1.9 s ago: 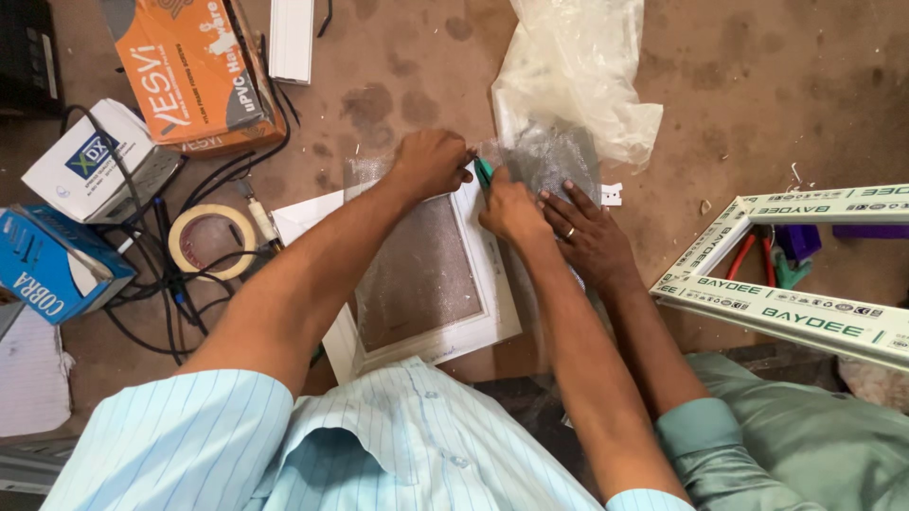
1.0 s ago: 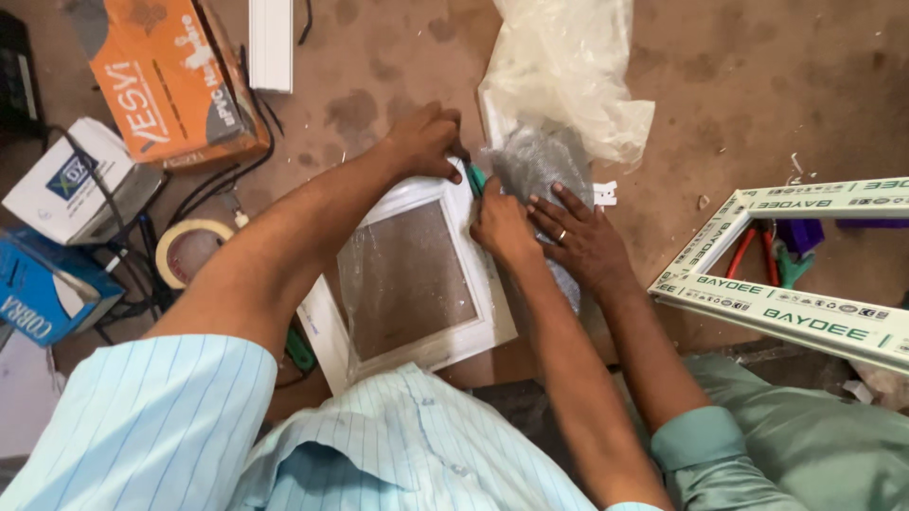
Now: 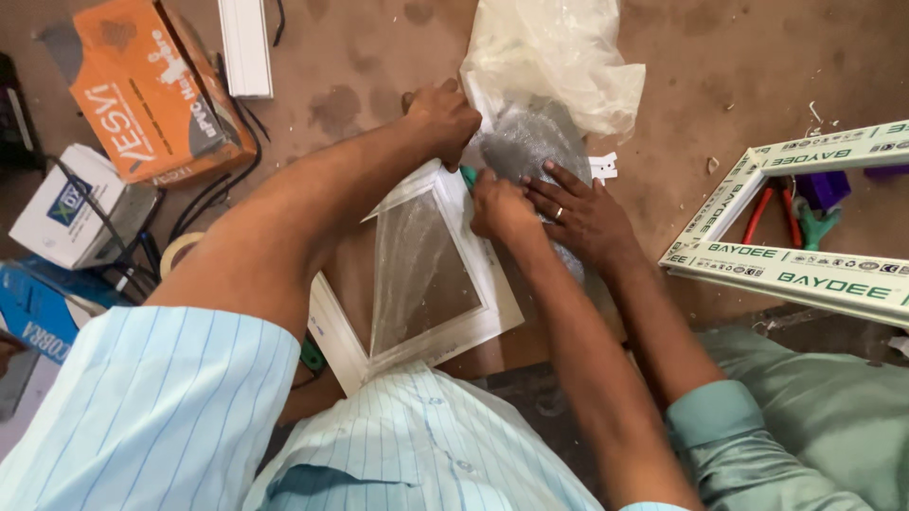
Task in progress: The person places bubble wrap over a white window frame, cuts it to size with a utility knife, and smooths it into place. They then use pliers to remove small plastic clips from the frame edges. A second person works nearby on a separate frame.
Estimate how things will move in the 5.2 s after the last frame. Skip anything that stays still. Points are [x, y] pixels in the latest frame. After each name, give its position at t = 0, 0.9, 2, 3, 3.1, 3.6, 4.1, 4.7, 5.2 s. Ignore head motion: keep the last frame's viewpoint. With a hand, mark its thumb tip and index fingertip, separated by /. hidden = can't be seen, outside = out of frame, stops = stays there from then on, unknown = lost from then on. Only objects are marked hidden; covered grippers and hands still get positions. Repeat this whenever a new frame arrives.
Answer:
green utility knife: [470, 177] [505, 239] [502, 240] [500, 248] [496, 245] [498, 250] [502, 256] [504, 254] [513, 278]
translucent mesh sheet: [423, 263] [432, 262] [428, 270] [435, 268] [427, 272] [425, 276] [421, 290] [421, 283] [424, 282]
left hand: [441, 169]/[453, 146] [459, 167]/[473, 141] [502, 201]/[506, 173] [513, 244]/[526, 232] [502, 235]/[517, 226] [498, 232]/[505, 202] [495, 227]/[473, 158] [494, 219]/[474, 152] [496, 220]/[478, 150]
right hand: [482, 214]/[492, 186] [517, 271]/[520, 250] [514, 280]/[520, 257] [501, 273]/[511, 256] [501, 274]/[508, 262] [504, 275]/[513, 267] [516, 291]/[521, 263] [518, 290]/[522, 268] [525, 314]/[530, 287]

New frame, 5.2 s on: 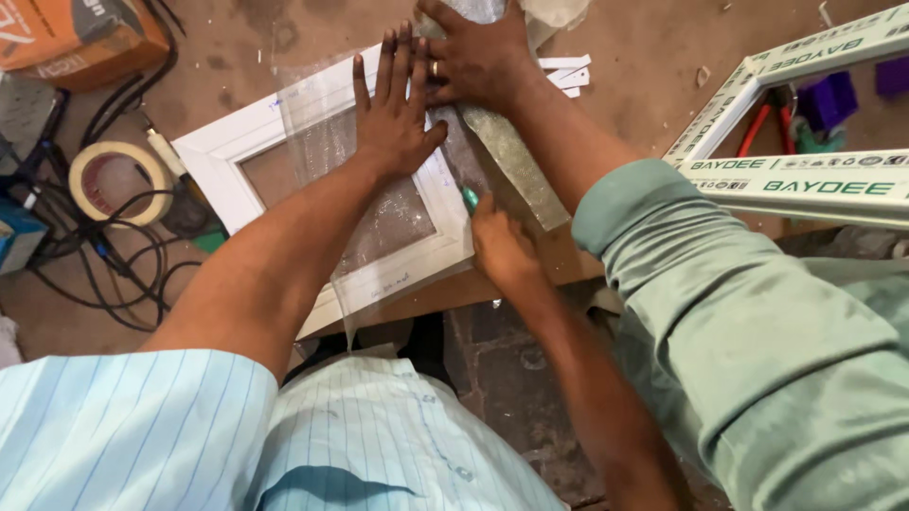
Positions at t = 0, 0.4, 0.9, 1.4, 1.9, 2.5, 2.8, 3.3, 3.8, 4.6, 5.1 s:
green utility knife: [472, 200] [493, 242] [514, 291] [539, 328] [516, 338] [477, 307] [486, 314] [473, 301] [486, 319] [498, 367] [486, 388]
translucent mesh sheet: [369, 199] [374, 195] [363, 186] [366, 199] [364, 195] [353, 184] [343, 194] [347, 194] [374, 240] [369, 255] [362, 272]
gray mesh roll: [497, 111] [497, 111] [497, 111] [497, 111] [497, 111] [497, 111] [497, 111] [497, 111] [478, 177] [467, 196] [464, 209]
left hand: [446, 130]/[419, 43] [446, 118]/[420, 39] [440, 110]/[417, 53] [483, 262]/[485, 207] [473, 269]/[477, 215] [453, 259]/[452, 250] [451, 270]/[442, 256] [444, 265]/[441, 250] [457, 296]/[485, 252] [455, 306]/[468, 296] [431, 303]/[449, 294]
right hand: [486, 240]/[490, 209] [507, 282]/[510, 254] [520, 327]/[537, 295] [529, 340]/[544, 328] [492, 333]/[504, 320] [470, 327]/[464, 320] [475, 334]/[477, 340] [458, 322]/[455, 317] [453, 328]/[466, 338] [453, 397]/[486, 407] [447, 414]/[471, 424]

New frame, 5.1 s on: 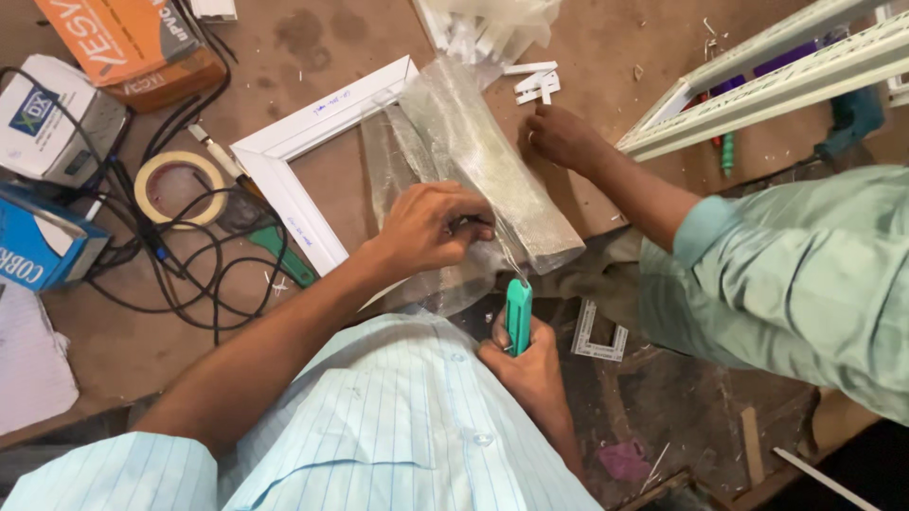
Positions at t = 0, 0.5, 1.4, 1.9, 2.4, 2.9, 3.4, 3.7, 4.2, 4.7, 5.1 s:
green utility knife: [518, 315] [612, 363] [423, 129] [339, 117] [350, 113] [419, 120] [435, 119] [415, 242] [385, 227] [364, 223] [381, 189]
translucent mesh sheet: [415, 213] [400, 205] [312, 233] [279, 246] [280, 229] [257, 138] [214, 227] [160, 269] [208, 254] [213, 270] [242, 214]
gray mesh roll: [486, 168] [468, 162] [356, 195] [404, 213] [449, 229] [460, 228] [421, 211] [421, 214] [426, 224] [425, 218] [405, 235]
left hand: [474, 235]/[488, 224] [424, 222]/[434, 205] [389, 276]/[402, 266] [360, 325]/[371, 316] [340, 290]/[329, 273] [353, 170]/[341, 103] [332, 129]/[338, 123] [323, 142]/[317, 139] [317, 190]/[307, 188] [326, 198]/[309, 188] [299, 131]/[272, 24]
right hand: [487, 344]/[510, 346] [606, 224]/[570, 229] [403, 187]/[407, 128] [335, 175]/[324, 105] [374, 136]/[372, 124] [405, 148]/[410, 131] [400, 135]/[424, 121] [396, 204]/[387, 232] [357, 193]/[355, 214] [340, 184]/[341, 202] [364, 172]/[366, 182]

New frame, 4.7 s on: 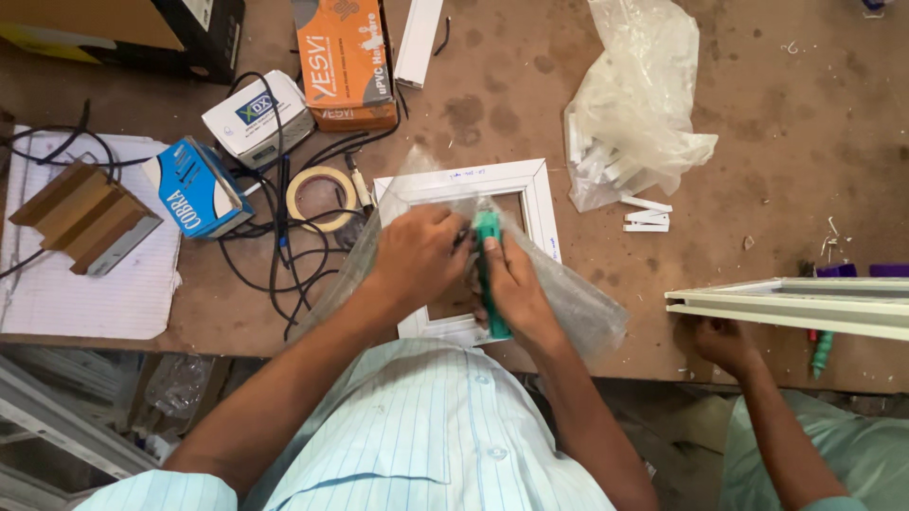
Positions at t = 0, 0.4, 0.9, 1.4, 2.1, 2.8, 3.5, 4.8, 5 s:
green utility knife: [491, 274] [520, 252] [545, 260] [539, 271] [555, 286] [572, 298] [577, 334] [491, 199] [407, 228]
translucent mesh sheet: [362, 263] [413, 230] [436, 247] [420, 285] [444, 297] [452, 297] [435, 303] [239, 325] [214, 345]
gray mesh roll: [554, 291] [530, 294] [541, 293] [542, 294] [580, 200] [599, 285] [541, 322] [421, 241] [396, 246]
left hand: [472, 242]/[461, 229] [484, 187]/[509, 111] [527, 207]/[576, 148] [522, 209]/[529, 183] [520, 252]/[512, 187] [514, 250]/[525, 242] [459, 263]/[473, 249] [181, 263]/[172, 246] [131, 297]/[107, 274]
right hand: [489, 236]/[480, 250] [517, 236]/[509, 243] [550, 247]/[540, 256] [542, 246]/[530, 256] [544, 256]/[523, 264] [558, 268]/[545, 287] [571, 311]/[553, 324] [448, 250]/[463, 200] [403, 295]/[394, 213]

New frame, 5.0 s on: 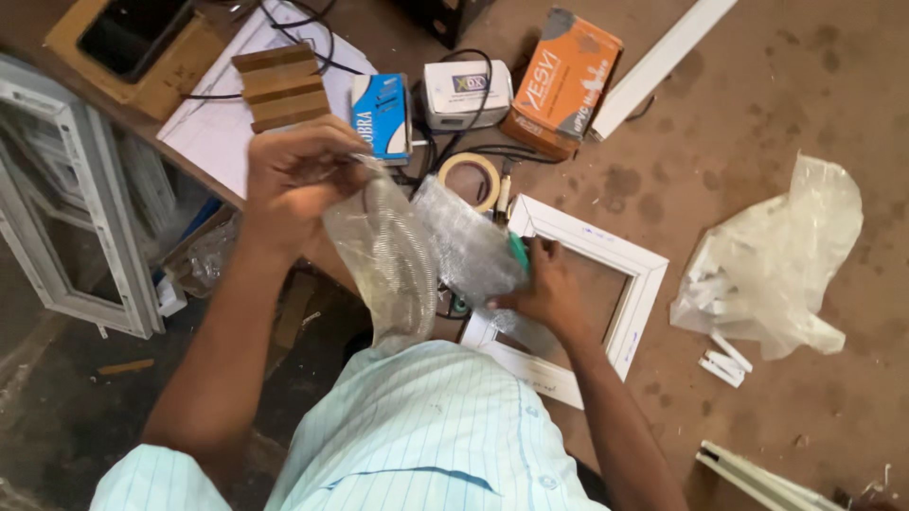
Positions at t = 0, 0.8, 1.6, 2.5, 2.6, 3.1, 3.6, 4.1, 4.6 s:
green utility knife: [518, 254] [475, 38] [278, 9] [416, 41] [416, 41] [416, 41] hidden hidden hidden
translucent mesh sheet: [386, 258] [132, 327] [248, 382] [393, 312] [443, 328] [603, 304] [589, 300] [563, 285] [568, 292]
gray mesh roll: [479, 258] [399, 16] outside outside outside outside hidden hidden hidden
left hand: [355, 182]/[362, 155] outside [110, 430]/[115, 429] [257, 245]/[258, 239] [343, 219]/[343, 217] [567, 230]/[563, 228] [548, 211]/[546, 211] [532, 194]/[524, 193] [539, 186]/[530, 188]
right hand: [495, 308]/[530, 237] [423, 90]/[429, 37] [256, 34]/outside [462, 176]/[472, 155] [509, 255]/[519, 225] [596, 371]/[623, 344] [585, 314]/[606, 301] [579, 363]/[600, 333] [577, 391]/[567, 357]

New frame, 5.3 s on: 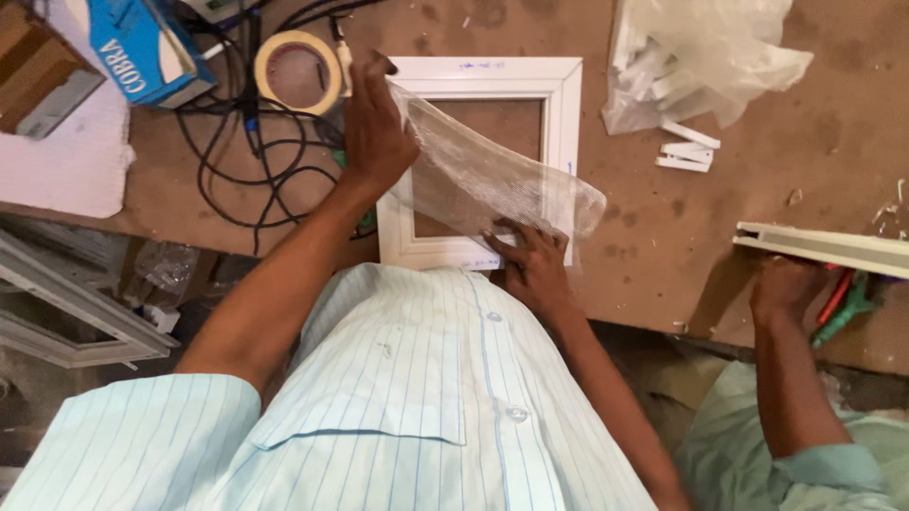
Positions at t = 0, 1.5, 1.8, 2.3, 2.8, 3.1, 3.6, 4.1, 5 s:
translucent mesh sheet: [486, 182] [458, 175] [465, 175] [464, 179] [464, 167] stops
left hand: [400, 116]/[387, 65] [385, 133]/[375, 106] [400, 170]/[376, 97] [387, 203]/[382, 96] [381, 176]/[403, 114] [395, 227]/[393, 109] [389, 236]/[393, 109] [388, 242]/[396, 110] [385, 250]/[391, 119]
right hand: [511, 265]/[485, 235] [533, 241]/[545, 175] [528, 269]/[546, 169] [532, 265]/[550, 168] [537, 244]/[545, 178] [530, 256]/[548, 171] [528, 259]/[542, 165] [527, 259]/[543, 159] [535, 260]/[549, 148]

